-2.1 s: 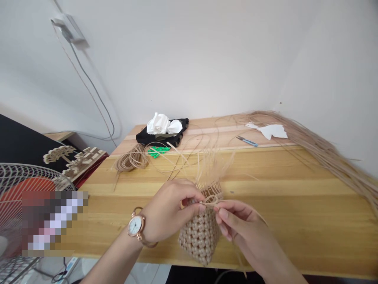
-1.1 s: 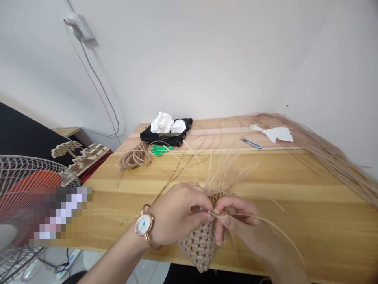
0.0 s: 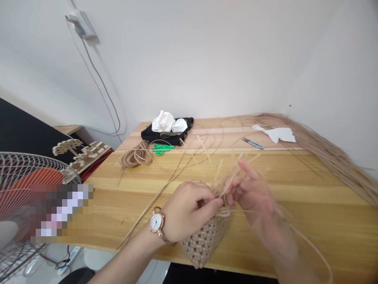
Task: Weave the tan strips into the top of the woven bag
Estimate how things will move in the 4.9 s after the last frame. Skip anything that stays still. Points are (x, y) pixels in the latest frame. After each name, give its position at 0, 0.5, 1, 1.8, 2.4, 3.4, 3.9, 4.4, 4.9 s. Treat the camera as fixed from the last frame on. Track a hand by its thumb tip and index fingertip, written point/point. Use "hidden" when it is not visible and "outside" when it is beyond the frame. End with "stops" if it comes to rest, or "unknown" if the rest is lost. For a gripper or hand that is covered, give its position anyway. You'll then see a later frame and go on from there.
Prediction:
tan woven bag: (204, 233) (204, 227) (206, 228) (210, 233) (211, 229) (205, 222) (205, 222) (203, 223) (208, 220)
long tan weaving strip: (254, 211) (251, 207) (253, 201) (260, 202) (241, 227) (232, 207) (228, 212) (224, 214) (147, 181)
left hand: (221, 202)/(209, 218) (215, 190)/(206, 208) (215, 193)/(205, 209) (214, 204)/(209, 218) (213, 201)/(219, 204) (209, 191)/(213, 197) (208, 190)/(213, 194) (204, 190)/(210, 194) (194, 188)/(198, 192)
right hand: (268, 196)/(240, 162) (228, 243)/(224, 195) (227, 202)/(224, 202) (268, 201)/(264, 202) (219, 202)/(219, 200) (214, 201)/(211, 199) (214, 205)/(214, 204) (216, 205)/(211, 204) (210, 195)/(209, 197)

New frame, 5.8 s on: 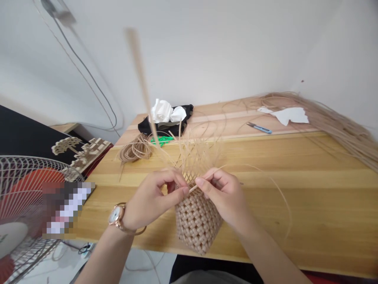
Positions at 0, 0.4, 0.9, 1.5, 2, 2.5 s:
tan woven bag: (198, 217) (202, 218) (204, 221) (204, 224) (203, 221) (204, 221)
long tan weaving strip: (152, 126) (110, 165) (114, 145) (108, 150) (119, 195) (161, 130)
left hand: (189, 189)/(187, 197) (189, 187)/(190, 194) (194, 179)/(194, 187) (191, 177)/(192, 188) (199, 193)/(201, 195) (200, 195)/(200, 199)
right hand: (196, 180)/(201, 187) (197, 182)/(201, 185) (197, 193)/(195, 195) (202, 200)/(198, 202) (201, 194)/(202, 197) (208, 187)/(207, 193)

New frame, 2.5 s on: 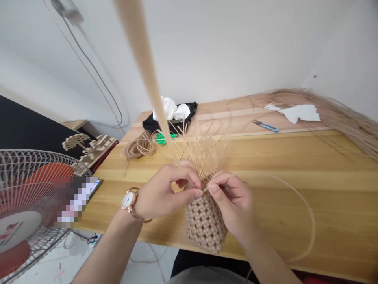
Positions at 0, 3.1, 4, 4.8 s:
tan woven bag: (206, 217) (204, 265) (217, 248) (217, 204)
long tan weaving strip: (164, 126) (254, 224) (242, 181) (190, 195)
left hand: (203, 192)/(202, 195) (190, 228)/(192, 234) (199, 218)/(202, 219) (192, 203)/(192, 205)
right hand: (210, 184)/(210, 190) (210, 258)/(210, 263) (206, 182)/(206, 196) (193, 191)/(189, 194)

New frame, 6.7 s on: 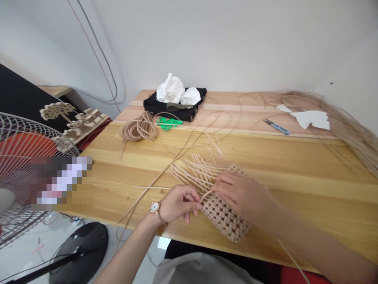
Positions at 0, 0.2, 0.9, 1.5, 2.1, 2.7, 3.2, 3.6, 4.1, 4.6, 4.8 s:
tan woven bag: (230, 207) (233, 204) (242, 197) (244, 198) (243, 196) (239, 206) (238, 207) (241, 210) stops
long tan weaving strip: (207, 195) (206, 193) (215, 205) (221, 208) (222, 221) (219, 229) (217, 224) stops
left hand: (206, 207)/(199, 204) (208, 209)/(200, 207) (215, 210)/(215, 208) (218, 208)/(220, 210) (216, 208)/(217, 210) (213, 208)/(211, 210) (210, 201)/(209, 205) (215, 204)/(211, 207) (216, 210)/(215, 207) (219, 209)/(215, 212) (218, 207)/(214, 210)
right hand: (219, 192)/(215, 195) (220, 194)/(215, 196) (227, 208)/(223, 214) (229, 212)/(220, 215) (224, 215)/(214, 201) (218, 202)/(218, 211) (212, 200)/(209, 199) (210, 195)/(207, 195) (218, 183)/(207, 189) (218, 188)/(197, 199) (216, 196)/(210, 199)

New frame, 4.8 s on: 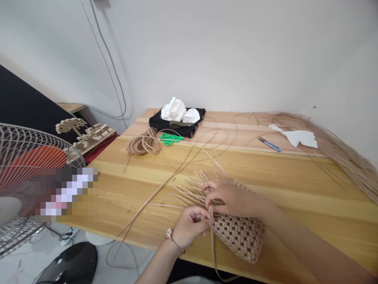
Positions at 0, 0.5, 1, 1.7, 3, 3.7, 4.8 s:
tan woven bag: (239, 223) (241, 220) (240, 221) (243, 214) (248, 216) (250, 214) (249, 227)
long tan weaving strip: (212, 238) (209, 238) (208, 241) (236, 244) (252, 239) (249, 242) (288, 220)
left hand: (216, 221)/(212, 224) (213, 215)/(211, 213) (213, 216)/(212, 215) (217, 216)/(214, 219) (223, 221)/(219, 224) (227, 224)/(224, 227) (225, 225)/(215, 230)
right hand: (213, 209)/(208, 212) (218, 210)/(216, 219) (222, 216)/(226, 223) (222, 220)/(217, 223) (227, 223)/(228, 225) (225, 219)/(224, 223) (218, 210)/(211, 218)

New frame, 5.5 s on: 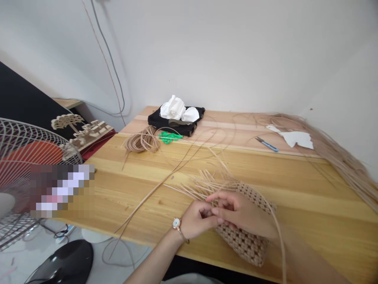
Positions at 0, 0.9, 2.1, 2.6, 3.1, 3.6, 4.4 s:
tan woven bag: (247, 226) (246, 225) (246, 222) (247, 222) (247, 225) (245, 222) (250, 218)
long tan weaving strip: (275, 218) (216, 213) (214, 213) (216, 214) (219, 217) (219, 214) (224, 217)
left hand: (226, 221)/(218, 227) (209, 207)/(204, 232) (211, 207)/(210, 230) (211, 208)/(216, 221) (214, 210)/(212, 236) (213, 210)/(222, 219) (219, 212)/(220, 230)
right hand: (214, 210)/(206, 203) (219, 206)/(219, 206) (215, 211)/(217, 215) (221, 210)/(218, 218) (227, 196)/(225, 199) (246, 188)/(242, 189) (233, 207)/(224, 208)

